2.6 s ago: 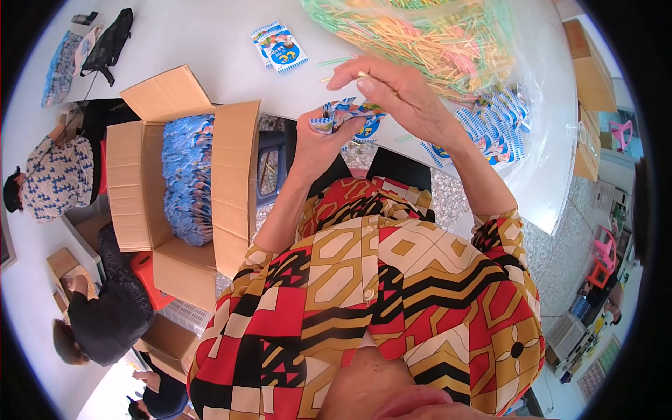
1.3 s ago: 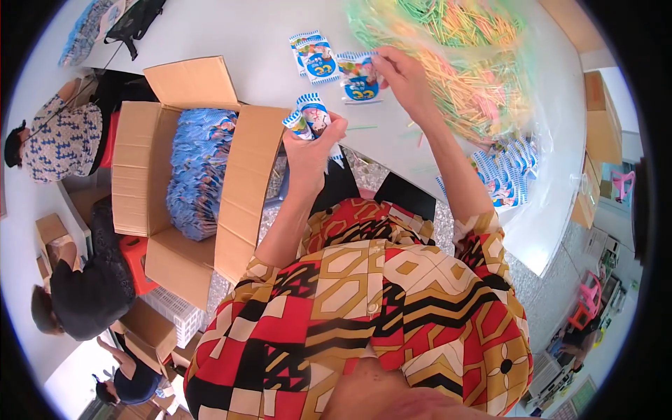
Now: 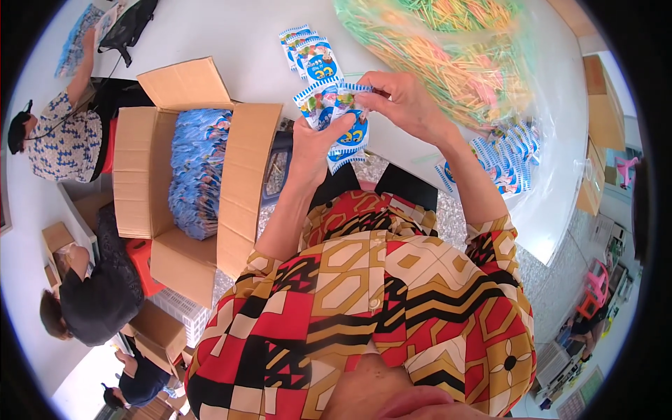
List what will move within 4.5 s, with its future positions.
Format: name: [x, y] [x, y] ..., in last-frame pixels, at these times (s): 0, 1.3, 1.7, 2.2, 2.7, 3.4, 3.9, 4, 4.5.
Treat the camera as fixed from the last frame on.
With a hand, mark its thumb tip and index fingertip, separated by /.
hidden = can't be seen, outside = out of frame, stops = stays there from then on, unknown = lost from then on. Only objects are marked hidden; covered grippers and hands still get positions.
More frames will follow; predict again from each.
stack of blue and white candy packets: [318, 108] [343, 117] [332, 106] [326, 105] [330, 107] [331, 106] [329, 108] [331, 109] [336, 109]
blue and white candy packet: [352, 115] [376, 138] [369, 112] [360, 109] [364, 112] [367, 110] [365, 112] [367, 113] [373, 114]
left hand: [354, 119]/[347, 100] [376, 134]/[366, 105] [370, 121]/[356, 92] [360, 118]/[346, 89] [366, 123]/[353, 95] [368, 123]/[355, 93] [368, 124]/[356, 95] [370, 124]/[357, 96] [374, 126]/[360, 97]
right hand: [360, 100]/[361, 100] [380, 122]/[380, 115] [413, 2]/[411, 5] outside outside outside outside outside outside

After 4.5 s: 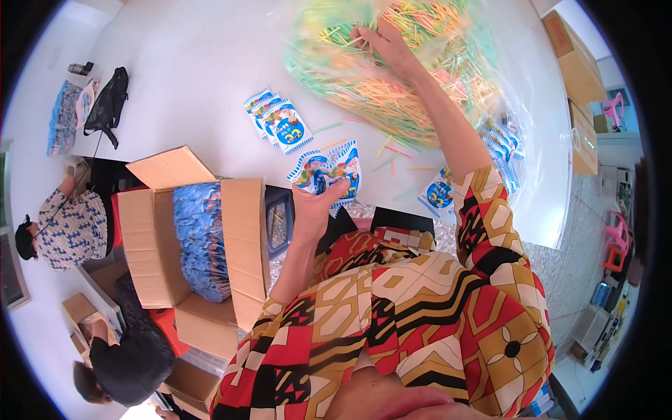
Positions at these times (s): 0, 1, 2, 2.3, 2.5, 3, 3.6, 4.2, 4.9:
stack of blue and white candy packets: [310, 173] [306, 177] [325, 183] [336, 186] [340, 186] [342, 188] [341, 185] stops
blue and white candy packet: [344, 169] [341, 172] [359, 179] [370, 187] [373, 187] [374, 190] [371, 190] [377, 189] [379, 189]
bunch of colorful candy straws: [362, 37] [396, 29] [395, 139] [390, 145] [390, 150] [391, 151] [397, 156] [396, 151] [400, 152]
left hand: [347, 182]/[330, 155] [338, 186]/[320, 158] [356, 192]/[341, 169] [368, 200]/[354, 172] [370, 200]/[356, 172] [371, 201]/[359, 176] [373, 198]/[362, 174] [376, 195]/[365, 172] [378, 197]/[367, 175]
right hand: [361, 31]/[356, 31] [399, 11]/[397, 14] [433, 73]/[407, 94] [413, 76]/[379, 110] [403, 93]/[376, 126] [402, 89]/[380, 119] [417, 88]/[392, 123] [399, 90]/[381, 129] [404, 104]/[387, 131]

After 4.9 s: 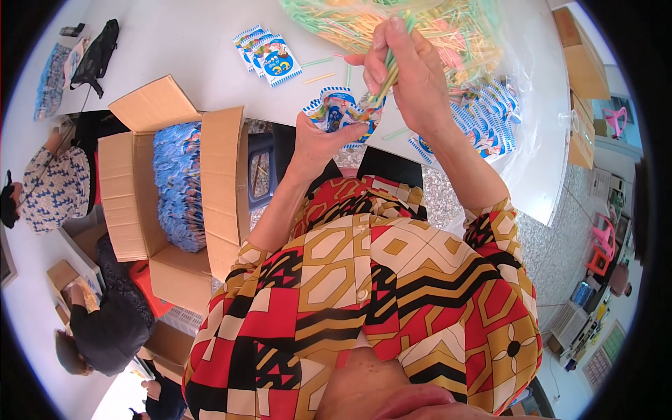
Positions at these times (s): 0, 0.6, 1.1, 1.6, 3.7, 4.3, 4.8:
stack of blue and white candy packets: [331, 110] [340, 118] [335, 113] [341, 117] [279, 111] [266, 121] [273, 122]
blue and white candy packet: [366, 119] [374, 118] [371, 127] [377, 135] [353, 75] [277, 61] [271, 64]
bunch of colorful candy straws: [391, 69] [392, 71] [403, 76] [411, 81] hidden hidden hidden
left hand: [366, 126]/[354, 104] [367, 132]/[361, 113] [374, 131]/[363, 102] [379, 142]/[372, 107] [300, 106]/[299, 100] [279, 112]/[279, 108] [287, 115]/[284, 109]
right hand: [396, 22]/[377, 48] [398, 20]/[382, 41] [422, 38]/[396, 59] [437, 53]/[407, 69] [378, 71]/[373, 74] [284, 45]/[284, 48] [321, 114]/[305, 94]

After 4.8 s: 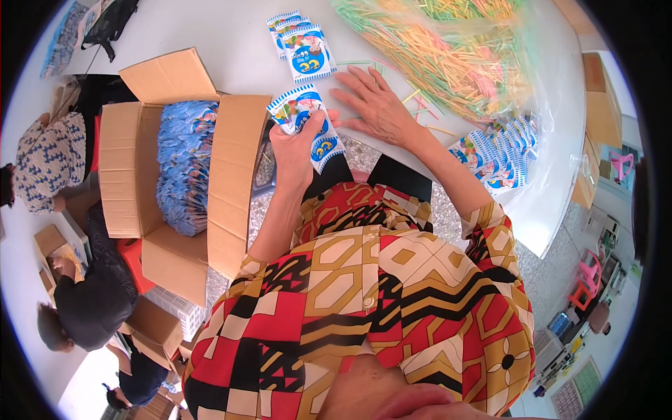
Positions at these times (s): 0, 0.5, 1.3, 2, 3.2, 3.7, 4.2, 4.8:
stack of blue and white candy packets: [302, 117] [339, 115] [354, 125] [353, 117] [317, 112] [329, 111] stops
blue and white candy packet: hidden hidden [386, 123] [388, 119] [351, 111] [363, 112] stops
left hand: [319, 112]/[316, 105] [356, 117]/[351, 104] [379, 134]/[374, 112] [385, 132]/[376, 118] [359, 120]/[350, 95] [365, 122]/[357, 96] [366, 122]/[358, 96] [368, 126]/[361, 102]
right hand: [348, 115]/[337, 92] [382, 90]/[382, 81] [388, 111]/[387, 105] [405, 125]/[407, 107] outside outside outside outside

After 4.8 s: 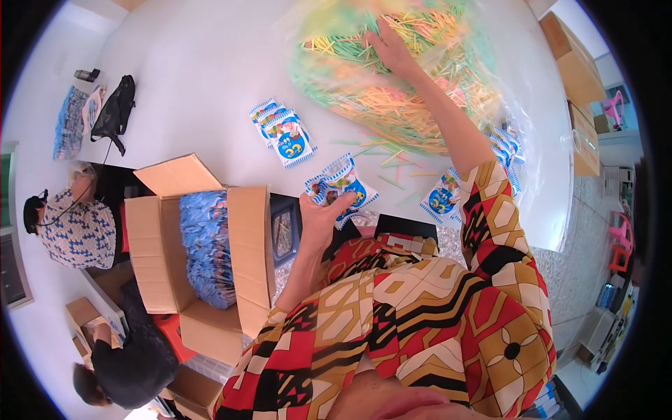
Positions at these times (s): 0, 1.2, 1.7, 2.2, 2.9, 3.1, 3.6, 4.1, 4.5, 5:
stack of blue and white candy packets: [319, 191] [319, 193] [312, 197] [309, 201] [322, 201] [335, 202] [344, 201] [348, 204] [344, 200] [339, 196]
blue and white candy packet: [350, 185] [353, 188] [348, 192] [341, 194] [353, 197] [363, 199] [370, 204] [372, 208] [371, 208] [368, 201]
bunch of green candy straws: hidden [423, 39] [375, 150] [362, 160] [384, 145] [393, 151] [376, 182] [383, 183] [372, 183] [370, 168]
left hand: [354, 195]/[344, 174] [355, 198]/[343, 173] [346, 200]/[333, 177] [341, 203]/[329, 181] [354, 206]/[346, 192] [363, 208]/[353, 198] [370, 210]/[360, 199] [375, 214]/[365, 198] [371, 209]/[361, 194] [368, 203]/[359, 187]
right hand: [368, 34]/[372, 32] [436, 23]/[425, 31] [360, 146]/[363, 160] [346, 164]/[349, 159] [369, 137]/[362, 136] [392, 112]/[374, 114] [376, 145]/[346, 153] [387, 142]/[357, 153] [354, 177]/[340, 181] [387, 167]/[370, 159]

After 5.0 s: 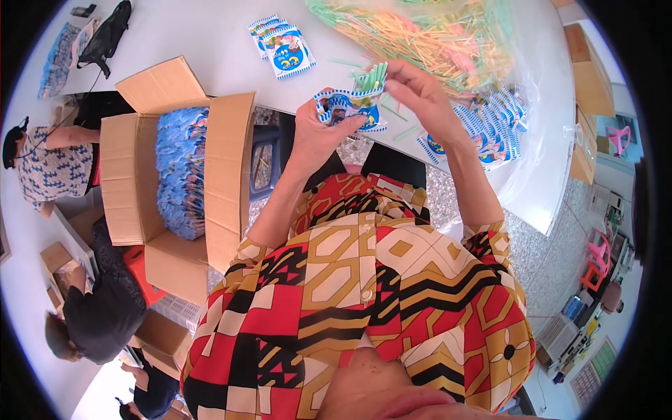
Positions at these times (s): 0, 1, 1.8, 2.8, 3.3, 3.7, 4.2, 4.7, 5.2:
stack of blue and white candy packets: [332, 108] [301, 116] [304, 101] [296, 100] [310, 95] [313, 102] [318, 106] [316, 103] [323, 111]
blue and white candy packet: [366, 109] [293, 63] stops
blue and white candy packet: hidden hidden [341, 108] [343, 110] [350, 114] [359, 102] [361, 107] [357, 112] [362, 120]
left hand: [364, 119]/[355, 103] [319, 112]/[316, 106] [338, 113]/[331, 94] [335, 105]/[325, 85] [345, 113]/[335, 91] [344, 117]/[335, 101] [349, 111]/[348, 99] [347, 113]/[336, 109] [352, 121]/[346, 115]
right hand: [390, 82]/[372, 72] [305, 38]/[303, 29] [343, 81]/[350, 78] [338, 91]/[343, 84] [346, 95]/[345, 87] [358, 86]/[354, 72] [359, 97]/[355, 76] [370, 104]/[362, 90] [362, 113]/[365, 105]

